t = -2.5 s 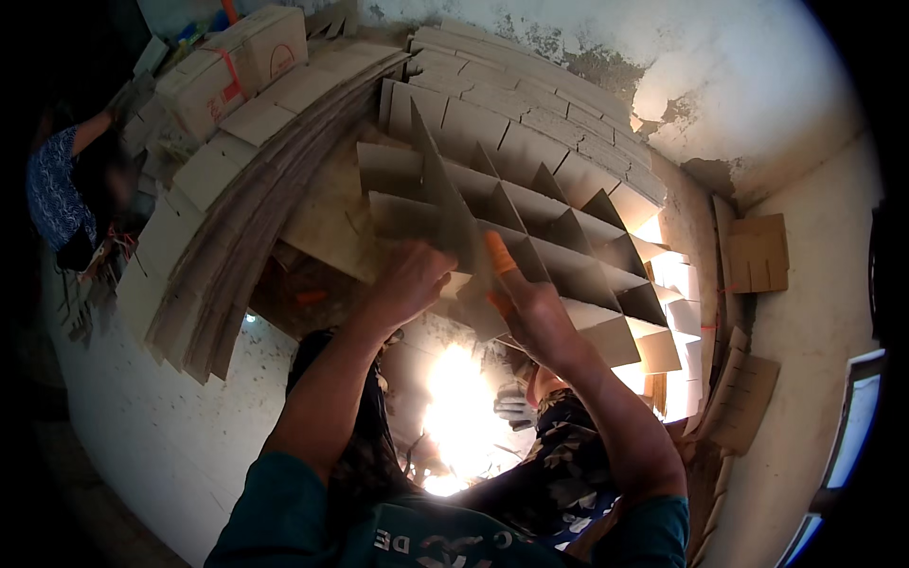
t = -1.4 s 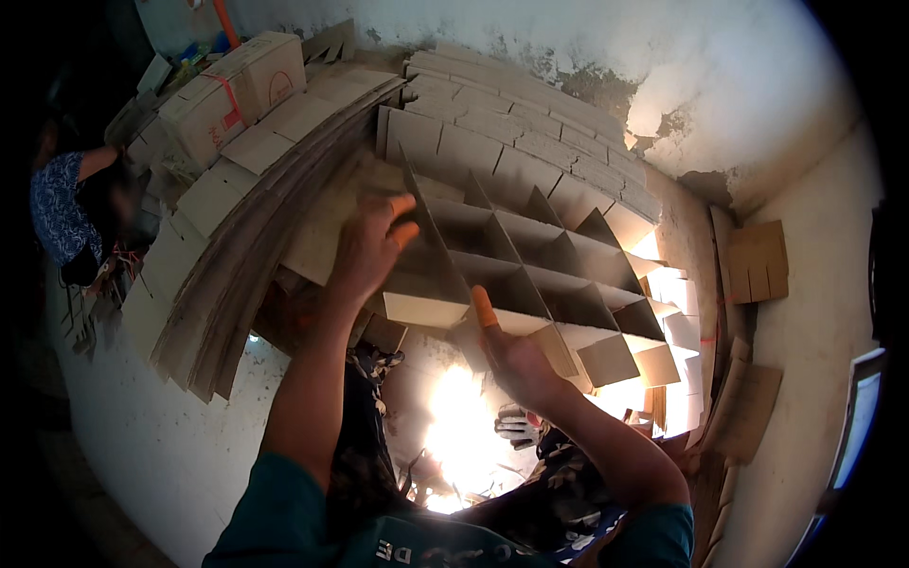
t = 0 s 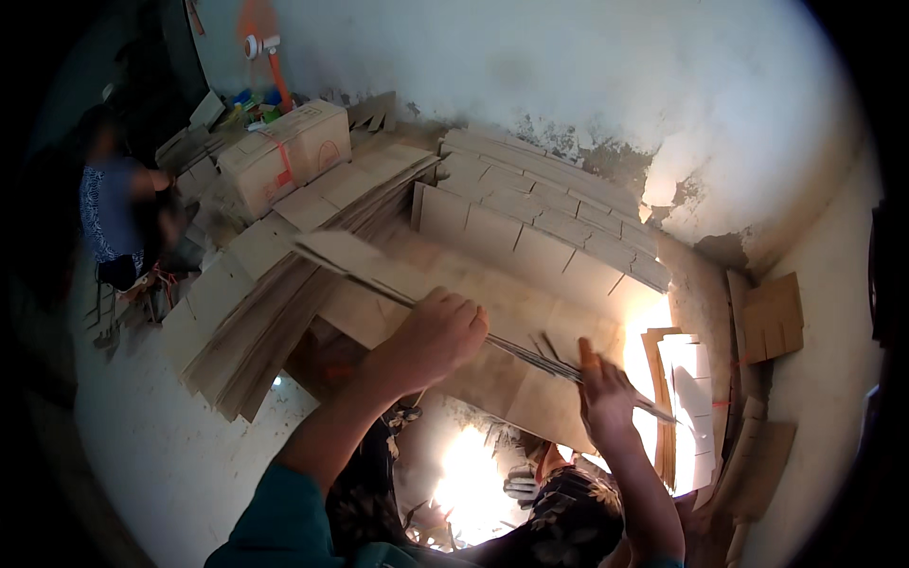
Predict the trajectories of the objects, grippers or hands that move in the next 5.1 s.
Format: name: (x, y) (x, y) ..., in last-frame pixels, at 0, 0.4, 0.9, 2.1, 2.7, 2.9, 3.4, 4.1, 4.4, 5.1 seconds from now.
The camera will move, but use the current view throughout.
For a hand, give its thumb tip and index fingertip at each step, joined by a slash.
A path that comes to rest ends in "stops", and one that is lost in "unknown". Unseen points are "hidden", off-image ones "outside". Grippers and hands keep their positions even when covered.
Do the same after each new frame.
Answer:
cardboard divider grid: (476, 334) (271, 213) hidden hidden hidden hidden hidden hidden hidden hidden
short slotted cardboard strip: hidden (686, 395) (692, 407) (737, 367) (680, 312) (676, 309) (663, 302) (648, 289) (644, 286) (650, 291)
long slotted cardboard strip: (518, 244) (518, 244) (518, 244) (533, 263) (519, 322) (519, 325) (544, 354) (554, 374) (549, 376) (543, 395)
long slotted cardboard strip: hidden hidden hidden hidden (562, 265) (562, 265) (562, 265) (541, 259) (549, 273) (594, 322)
left hand: (462, 334)/(472, 321) (257, 263)/(244, 232) (413, 302)/(420, 273) (570, 253)/(579, 253) (583, 343)/(592, 337) (585, 346)/(595, 340) (601, 372)/(616, 363) (576, 259)/(585, 250) (580, 283)/(590, 281) (603, 339)/(618, 334)
right hand: (574, 380)/(585, 351) (671, 431)/(695, 408) (663, 451)/(703, 437) (713, 428)/(740, 406) (660, 368)/(703, 337) (659, 366)/(696, 332) (648, 363)/(677, 329) (634, 369)/(660, 337) (632, 369)/(656, 337) (631, 373)/(666, 335)

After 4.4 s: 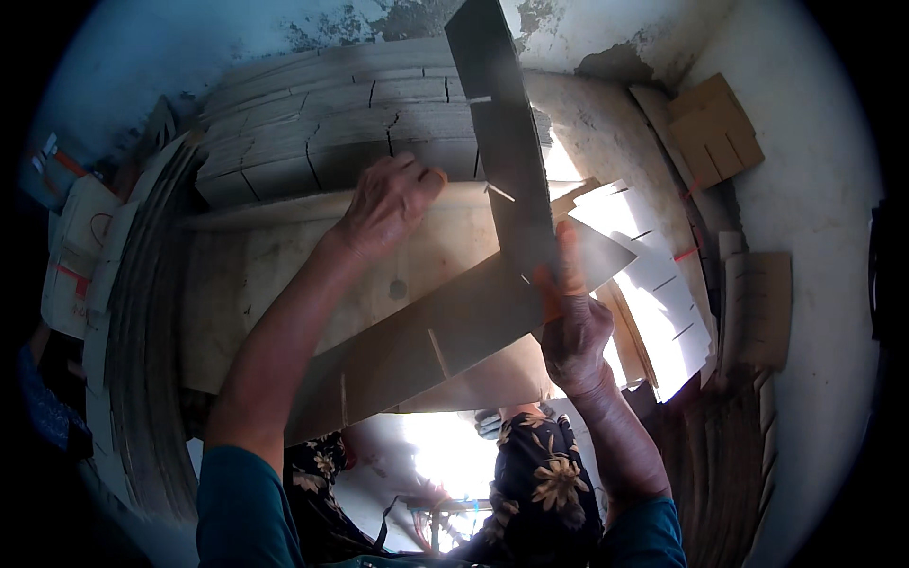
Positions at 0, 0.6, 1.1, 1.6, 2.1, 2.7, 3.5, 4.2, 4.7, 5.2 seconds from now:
short slotted cardboard strip: (508, 156) (525, 160) (529, 159) (526, 196) (534, 195) (528, 194) (549, 251) (531, 305) (522, 298) hidden
long slotted cardboard strip: (433, 338) (439, 362) (436, 350) (440, 389) (444, 386) (443, 386) (472, 395) (441, 382) (427, 365) (419, 368)
long slotted cardboard strip: (362, 203) (435, 261) (437, 278) (442, 306) (442, 307) (440, 308) (450, 341) (419, 342) (409, 334) (374, 332)
long slotted cardboard strip: (341, 168) (341, 168) (341, 168) (366, 198) (367, 181) (370, 183) (386, 264) (380, 283) (366, 304) (275, 358)
short slotted cardboard strip: hidden hidden hidden hidden hidden hidden (668, 303) (654, 300) (699, 260) (463, 321)
left hand: (419, 190)/(431, 181) (471, 274)/(490, 260) (423, 228)/(434, 189) (428, 182)/(429, 176) (428, 157)/(440, 138) (426, 156)/(436, 142) (446, 241)/(451, 231) (374, 430)/(360, 399) (380, 399)/(371, 375) (387, 393)/(376, 385)
right hand: (547, 287)/(562, 234) (551, 288)/(580, 222) (549, 273)/(563, 211) (541, 331)/(560, 272) (540, 325)/(565, 263) (545, 316)/(564, 247) (588, 359)/(591, 287) (655, 365)/(694, 322) (706, 354)/(721, 320) (613, 404)/(617, 360)

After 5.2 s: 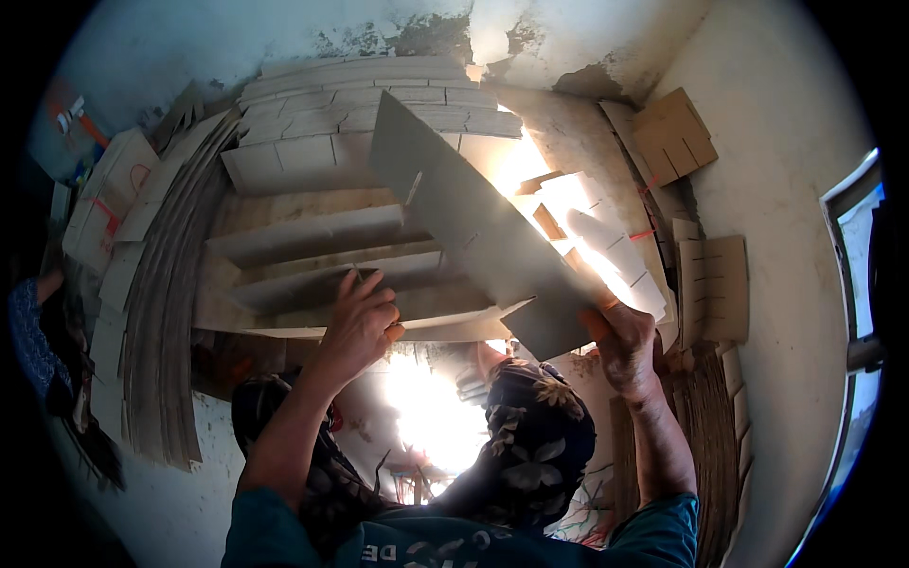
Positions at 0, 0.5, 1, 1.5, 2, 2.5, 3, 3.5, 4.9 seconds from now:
long slotted cardboard strip: (391, 277) (395, 278) (390, 278) (389, 275) (391, 264) (389, 270) (389, 267) (385, 259) (385, 259)
short slotted cardboard strip: (483, 227) (474, 226) (460, 233) (455, 228) (445, 235) (436, 241) stops
left hand: (398, 332)/(389, 324) (402, 331)/(390, 325) (403, 328)/(390, 323) (403, 325)/(391, 321) (403, 320)/(392, 316) (403, 321)/(392, 317) (403, 317)/(395, 307) (360, 210)/(363, 213) (362, 202)/(364, 204)
right hand: (589, 315)/(587, 264) (562, 317)/(567, 255) (551, 323)/(549, 276) (544, 318)/(544, 263) (522, 311)/(510, 248) (521, 314)/(506, 259) (494, 286)/(489, 235) (496, 282)/(474, 232) (478, 277)/(459, 251)

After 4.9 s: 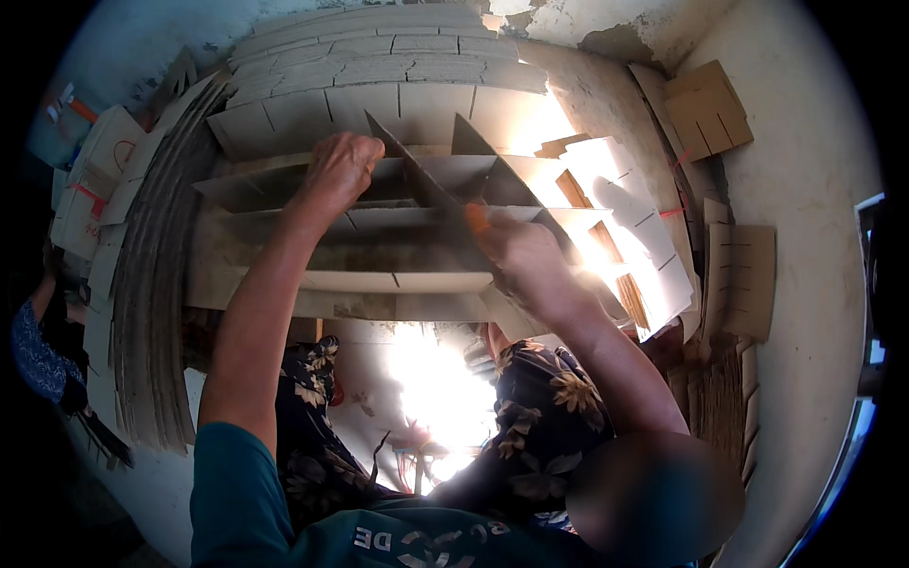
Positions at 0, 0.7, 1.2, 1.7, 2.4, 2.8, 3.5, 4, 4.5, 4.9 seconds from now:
long slotted cardboard strip: (419, 287) (419, 287) (419, 287) (419, 287) (381, 284) (385, 281) (396, 273) (402, 267) (412, 277) (420, 284)
short slotted cardboard strip: (639, 234) (639, 234) (639, 236) (683, 168) (339, 189) (333, 199) (335, 212) (347, 199) (346, 208) (345, 213)
left hand: (361, 161)/(362, 163) (358, 195)/(382, 149) (321, 269)/(326, 235) (329, 286)/(322, 253) (348, 278)/(347, 263) (354, 275)/(353, 264) (356, 274)/(356, 264) (354, 266)/(356, 252) (341, 253)/(340, 232) (286, 198)/(306, 170)
right hand: (492, 249)/(470, 218) (637, 287)/(669, 257) (631, 288)/(646, 279) (703, 241)/(704, 238) (460, 221)/(466, 220) (427, 245)/(400, 184) (412, 248)/(398, 222) (414, 237)/(390, 201) (427, 273)/(400, 236) (427, 296)/(395, 239)

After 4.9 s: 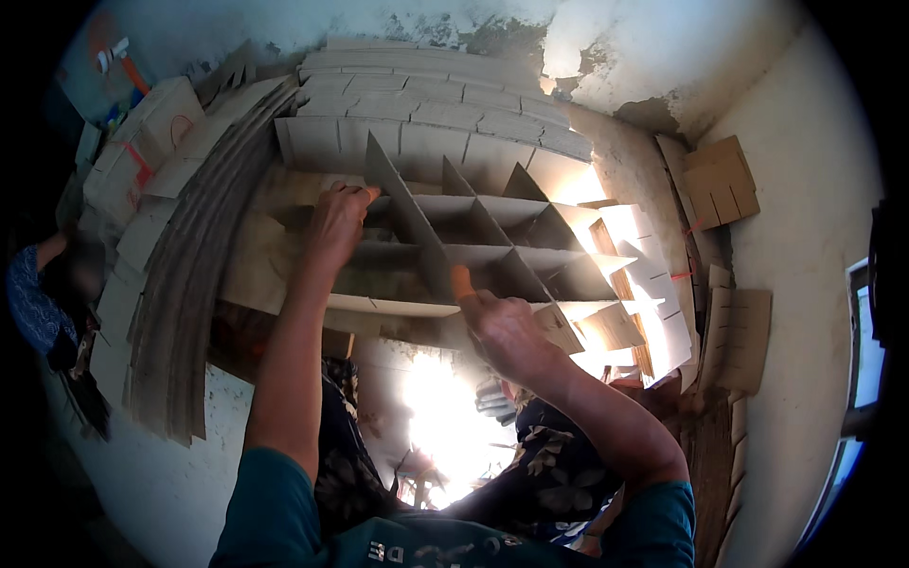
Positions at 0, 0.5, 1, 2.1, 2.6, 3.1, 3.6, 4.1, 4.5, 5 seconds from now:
long slotted cardboard strip: (454, 315) (454, 315) (454, 315) (454, 315) (412, 310) (406, 312) (401, 312) (392, 312) (393, 313) (418, 307)
long slotted cardboard strip: (419, 217) (422, 222) (307, 227) stops
short slotted cardboard strip: hidden (653, 290) (657, 299) (697, 187) (318, 237) (336, 240) (327, 240) (321, 246) (319, 254) (330, 248)
left hand: (353, 213)/(377, 190) (355, 205)/(384, 184) (347, 206)/(363, 174) (343, 311)/(332, 275) (342, 315)/(344, 301) (345, 310)/(345, 298) (344, 311)/(344, 299) (345, 305)/(340, 298) (349, 309)/(351, 299) (347, 299)/(350, 299)
right hand: (478, 323)/(462, 269) (476, 313)/(454, 271) (662, 319)/(681, 309) (696, 282)/(727, 243) (433, 304)/(413, 225) (436, 304)/(423, 220) (435, 304)/(417, 225) (418, 312)/(397, 245) (422, 322)/(401, 250) (410, 318)/(393, 252)

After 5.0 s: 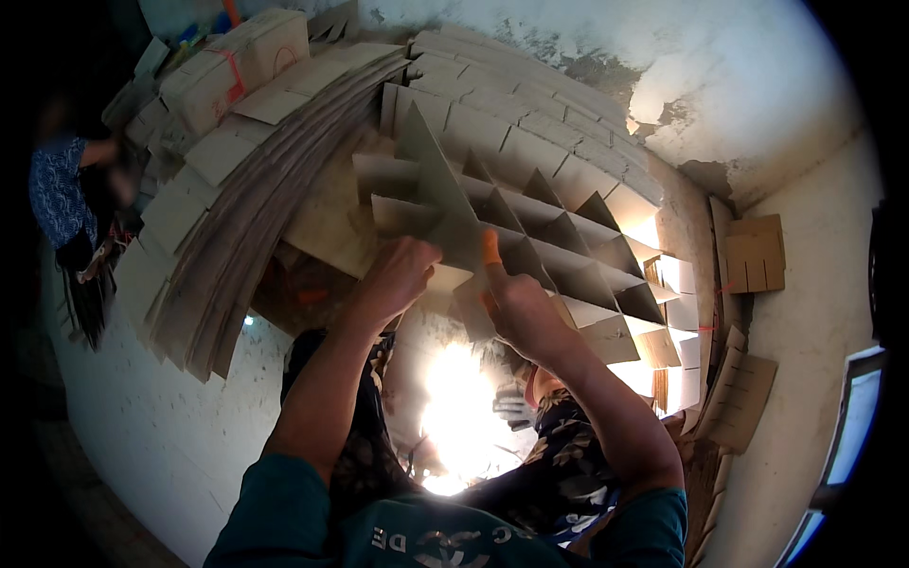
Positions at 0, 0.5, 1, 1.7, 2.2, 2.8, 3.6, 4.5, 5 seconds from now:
long slotted cardboard strip: (490, 291) (494, 300) (500, 303) (505, 301) hidden hidden hidden hidden hidden
long slotted cardboard strip: (483, 241) (483, 241) (483, 241) (507, 247) hidden hidden hidden hidden hidden
long slotted cardboard strip: (476, 196) (476, 196) (484, 212) (503, 205) hidden hidden hidden hidden hidden
short slotted cardboard strip: (447, 213) (445, 214) (443, 223) (447, 236) hidden hidden hidden hidden hidden
cardboard divider grid: hidden hidden hidden hidden (520, 264) (506, 263) (228, 161) (331, 116) (331, 116)
left hand: (426, 267)/(428, 268) (434, 279)/(441, 258) (378, 185)/(384, 167) (412, 198)/(422, 143) (482, 251)/(519, 206) (484, 261)/(504, 247) (269, 207)/(257, 161) (546, 225)/(564, 200) (563, 175)/(576, 153)
right hand: (488, 298)/(491, 234) (486, 310)/(487, 247) (497, 327)/(491, 264) (516, 284)/(529, 242) (564, 288)/(590, 245) (566, 304)/(584, 301) (658, 433)/(668, 422) (648, 380)/(666, 376) (662, 383)/(678, 383)

